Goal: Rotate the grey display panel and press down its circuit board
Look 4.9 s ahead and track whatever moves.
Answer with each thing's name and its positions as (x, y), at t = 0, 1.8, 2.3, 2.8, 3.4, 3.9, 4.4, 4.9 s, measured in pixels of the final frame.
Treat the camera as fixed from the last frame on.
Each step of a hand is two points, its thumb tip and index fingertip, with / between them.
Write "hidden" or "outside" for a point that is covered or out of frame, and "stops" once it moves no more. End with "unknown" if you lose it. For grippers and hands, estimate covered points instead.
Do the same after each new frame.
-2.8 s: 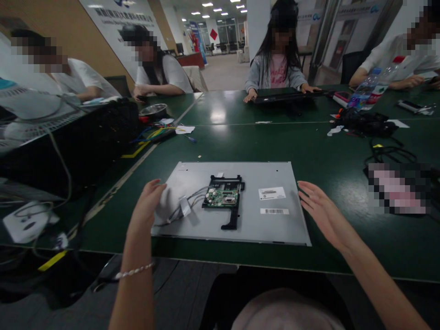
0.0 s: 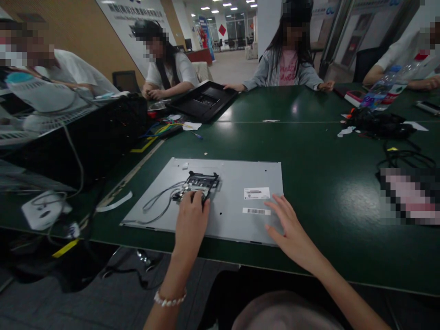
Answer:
grey display panel: (217, 198) (217, 198) (217, 198) (217, 198) (217, 199) (218, 199) (220, 199) (226, 200)
left hand: (206, 200)/(204, 192) (144, 185)/(136, 179) unknown
right hand: (270, 226)/(265, 207) (261, 233)/(255, 213) (261, 234)/(255, 215) (263, 235)/(257, 216) (296, 196)/(291, 181) (305, 195)/(295, 183) (303, 197)/(295, 183) (318, 197)/(304, 184)

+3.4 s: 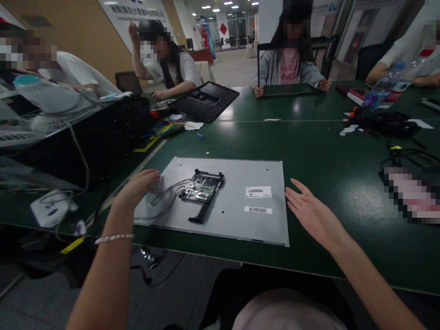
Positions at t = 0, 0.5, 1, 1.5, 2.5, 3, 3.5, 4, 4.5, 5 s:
grey display panel: (219, 197) (220, 198) (222, 198) (227, 199) (250, 201) (261, 204) (273, 206) (288, 208) stops
green circuit board in black bracket: (200, 191) (200, 191) (200, 191) (200, 191) (200, 191) (200, 191) (200, 191) (200, 191) (270, 202) (275, 202)
left hand: (160, 175)/(159, 173) (155, 173)/(159, 173) (159, 174)/(161, 173) (163, 173)/(166, 172) (183, 177)/(184, 172) (194, 180)/(195, 174) (204, 182)/(205, 176) (220, 187)/(219, 179) (262, 213)/(256, 184) (270, 213)/(265, 189)
right hand: (298, 194)/(292, 179) (306, 193)/(296, 181) (305, 194)/(296, 181) (319, 194)/(305, 182) (355, 198)/(339, 184) (372, 199)/(356, 184) (375, 201)/(366, 187) (371, 206)/(371, 190) (328, 219)/(332, 195) (328, 219)/(331, 198)

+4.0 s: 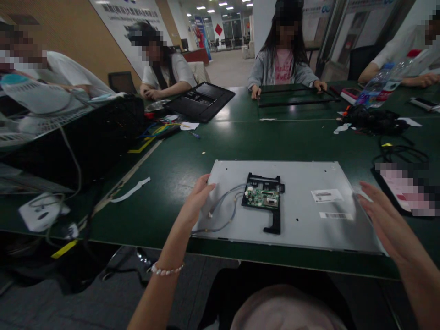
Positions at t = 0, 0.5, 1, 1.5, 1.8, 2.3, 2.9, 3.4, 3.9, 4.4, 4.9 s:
green circuit board in black bracket: (262, 197) (263, 197) (268, 197) (276, 197) (279, 195) (279, 195) (279, 198) (275, 198) (275, 195) (280, 194) (280, 194)
long white tape strip: (129, 193) (129, 193) (129, 193) (129, 193) (129, 193) (129, 193) (129, 193) (129, 193) (126, 192) (130, 190) (156, 187)
small white tape piece: (146, 181) (146, 181) (146, 181) (146, 181) (146, 181) (146, 181) (146, 181) (146, 181) (146, 179) (151, 179) (173, 179)
left hand: (214, 185)/(214, 177) (256, 209)/(250, 181) (264, 210)/(259, 186) (274, 209)/(265, 187) (277, 208)/(268, 186) (277, 209)/(268, 186) (277, 212)/(268, 186) (244, 193)/(241, 178) (145, 181)/(142, 181) (146, 181)/(146, 185) (168, 179)/(168, 183)
right hand: (360, 199)/(361, 185) (321, 214)/(324, 190) (321, 214)/(324, 194) (324, 215)/(326, 194) (325, 214)/(327, 192) (324, 212)/(326, 189) (291, 208)/(287, 176) (290, 209)/(289, 177) (291, 203)/(288, 176) stops

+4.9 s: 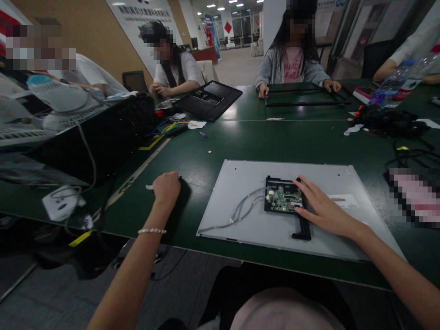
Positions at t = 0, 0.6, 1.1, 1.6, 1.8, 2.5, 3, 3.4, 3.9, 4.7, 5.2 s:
long white tape strip: (162, 185) (164, 182) (169, 180) (169, 180) (169, 180) (169, 180) (169, 180) (169, 180) (164, 182) (207, 185) (241, 210)
small white tape piece: (179, 178) (182, 176) (239, 167) (276, 171) (278, 171) (278, 172) (277, 173) (274, 176) stops
left hand: (174, 177)/(174, 181) (181, 177)/(178, 182) (237, 168)/(241, 168) (273, 173)/(275, 174) (274, 174)/(275, 177) (277, 176)/(278, 178) (277, 176)/(279, 174) (214, 160)/(221, 156) (168, 179)/(173, 175) (199, 177)/(199, 174) (234, 200)/(236, 200)
right hand: (297, 209)/(293, 182) (299, 208)/(296, 179) (300, 207)/(300, 176) (301, 205)/(300, 174) (301, 203)/(300, 174) (299, 201)/(297, 175) (299, 203)/(297, 175) (305, 198)/(303, 173) (302, 202)/(300, 178) (308, 202)/(304, 178) (283, 228)/(276, 201)

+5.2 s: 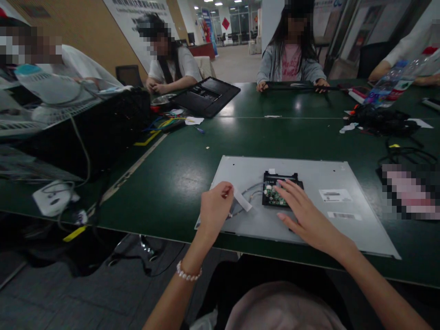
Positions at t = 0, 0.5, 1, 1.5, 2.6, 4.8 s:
long white tape strip: (240, 198) (242, 196) (244, 198) (242, 193) (250, 193) (252, 177)
left hand: (232, 191)/(235, 191) (234, 196)/(238, 187) (240, 212)/(242, 198) (242, 211)/(250, 194) (252, 201)/(247, 185) (240, 190)/(233, 179)
right hand: (281, 215)/(274, 190) (254, 224)/(246, 213) (255, 221)/(246, 213) (254, 215)/(248, 216) (306, 209)/(296, 196) (369, 194)/(367, 183)

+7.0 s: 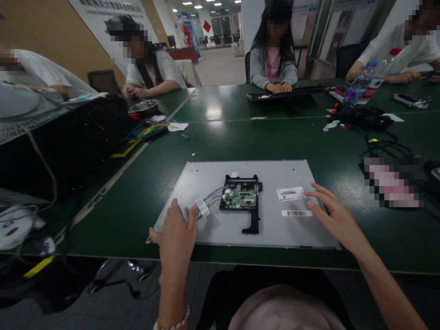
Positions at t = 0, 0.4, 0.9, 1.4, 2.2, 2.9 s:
grey display panel: (246, 201) (237, 200) (228, 197) stops
green circuit board in black bracket: (239, 199) (239, 199) (239, 199) (239, 199) (239, 199) (163, 178)
small white tape piece: (234, 174) (234, 174) (234, 174) (234, 174) (234, 174) (188, 162)
left hand: (193, 208)/(178, 200) (195, 204)/(173, 197) (189, 201)/(165, 194) (187, 201)/(163, 193) (231, 199)/(219, 182) (170, 184)/(165, 179)
right hand: (309, 204)/(304, 196) (294, 216)/(289, 202) (282, 227)/(274, 204) (276, 226)/(267, 202) (274, 229)/(263, 210) (275, 230)/(263, 211)

